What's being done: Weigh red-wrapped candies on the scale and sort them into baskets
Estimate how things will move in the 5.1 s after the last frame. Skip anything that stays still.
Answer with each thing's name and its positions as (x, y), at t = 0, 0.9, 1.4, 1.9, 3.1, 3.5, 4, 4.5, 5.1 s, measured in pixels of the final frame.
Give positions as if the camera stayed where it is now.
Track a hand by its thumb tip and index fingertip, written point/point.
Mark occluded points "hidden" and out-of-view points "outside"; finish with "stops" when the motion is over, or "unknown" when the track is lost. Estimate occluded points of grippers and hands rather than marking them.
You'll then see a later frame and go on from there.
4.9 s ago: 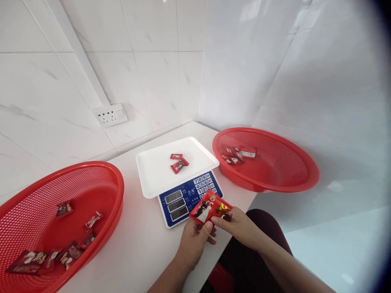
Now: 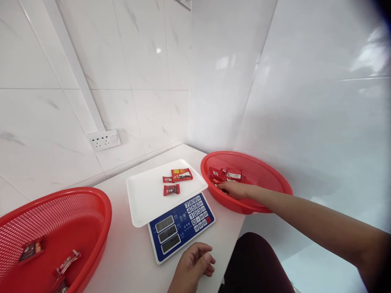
white and red candy packet: hidden (177, 174) (165, 187) stops
dark red snack packet: hidden (187, 166) (186, 168) (177, 167) (185, 170) (176, 177) (184, 171) (191, 183) (216, 274)
left hand: (209, 251)/(211, 251) (209, 253)/(211, 251) (210, 254)/(211, 252) (210, 254)/(212, 252) (209, 255)/(211, 253) (210, 255)/(211, 253) (210, 255)/(211, 252) (210, 254)/(212, 252) (202, 250)/(213, 241)
right hand: (222, 192)/(219, 192) (183, 178)/(181, 169) (184, 177)/(179, 170) (178, 174)/(170, 169) (190, 175)/(182, 175) (179, 183)/(175, 182) (185, 176)/(182, 175) (189, 190)/(187, 186) (210, 276)/(205, 268)

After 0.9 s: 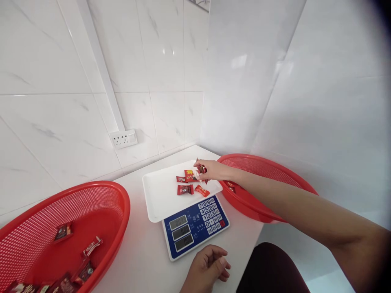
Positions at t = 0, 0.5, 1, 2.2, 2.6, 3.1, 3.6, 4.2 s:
white and red candy packet: (198, 173) (187, 184) stops
dark red snack packet: (202, 167) (201, 168) (192, 167) (199, 171) (190, 177) (198, 172) (205, 184) (233, 278)
left hand: (225, 256)/(226, 255) (226, 257)/(226, 256) (226, 257)/(227, 256) (225, 259)/(226, 257) (226, 259)/(225, 257) (226, 258)/(226, 256) (226, 257)/(227, 256) (218, 252)/(229, 245)
right hand: (198, 178)/(195, 169) (199, 177)/(194, 170) (193, 174)/(185, 169) (204, 176)/(196, 175) (194, 183)/(189, 182) (198, 177)/(195, 175) (204, 190)/(202, 187) (227, 278)/(221, 270)

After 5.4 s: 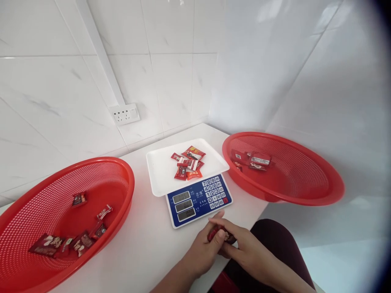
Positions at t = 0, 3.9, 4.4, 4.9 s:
dark red snack packet: (221, 235) (286, 190) stops
orange-red wrapped candy: hidden hidden (258, 177) (230, 228)
left hand: (224, 229)/(222, 211) (233, 239)/(234, 232) (233, 240)/(234, 232) (225, 233)/(229, 236)

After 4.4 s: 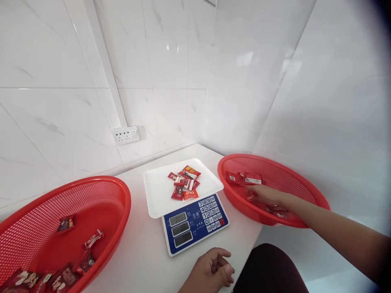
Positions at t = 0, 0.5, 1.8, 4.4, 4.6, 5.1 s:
dark red wrapped candy: (178, 192) (178, 192) (178, 192) (178, 192) (178, 192) (160, 182)
orange-red wrapped candy: (250, 197) (227, 251) (222, 258) (218, 244) (218, 247) (218, 252)
left hand: (231, 265)/(232, 257) (223, 257)/(228, 262) (226, 269)/(227, 281) unknown
right hand: (250, 191)/(252, 194) (231, 254)/(233, 254) (223, 252)/(228, 272) (219, 247)/(220, 260) (219, 248)/(220, 259) (218, 256)/(221, 265)

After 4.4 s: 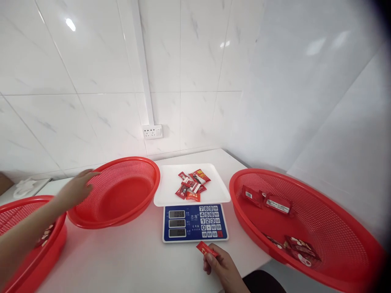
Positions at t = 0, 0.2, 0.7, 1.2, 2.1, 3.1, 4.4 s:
dark red wrapped candy: (182, 191) (182, 191) (169, 177) hidden hidden hidden hidden
orange-red wrapped candy: (193, 196) (193, 196) (193, 196) (193, 196) (193, 196) (167, 177) (123, 189)
white and red candy packet: (191, 185) (191, 185) (191, 185) (191, 185) (145, 170) (142, 182) (142, 182)
small red wrapped candy: (201, 189) (201, 189) (201, 189) (201, 189) (201, 189) (201, 189) (168, 178)

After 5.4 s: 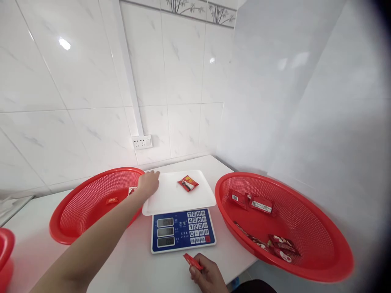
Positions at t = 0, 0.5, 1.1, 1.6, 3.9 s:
red and yellow snack packet: (188, 183) (189, 184) (157, 175) (125, 200) (125, 200)
orange-red wrapped candy: (193, 262) (193, 262) (193, 262) (192, 264) (183, 196)
red plastic basket: (99, 203) (99, 203) (99, 203) hidden (117, 193)
red packet with gold emblem: (261, 205) (261, 205) (261, 205) (261, 205) (215, 176)
left hand: (159, 182)/(157, 177) (189, 191)/(184, 180) (157, 178)/(161, 172) unknown
right hand: (190, 264)/(193, 275) (190, 264)/(193, 273) (190, 265)/(193, 275) (187, 266)/(193, 277) (214, 175)/(214, 174)

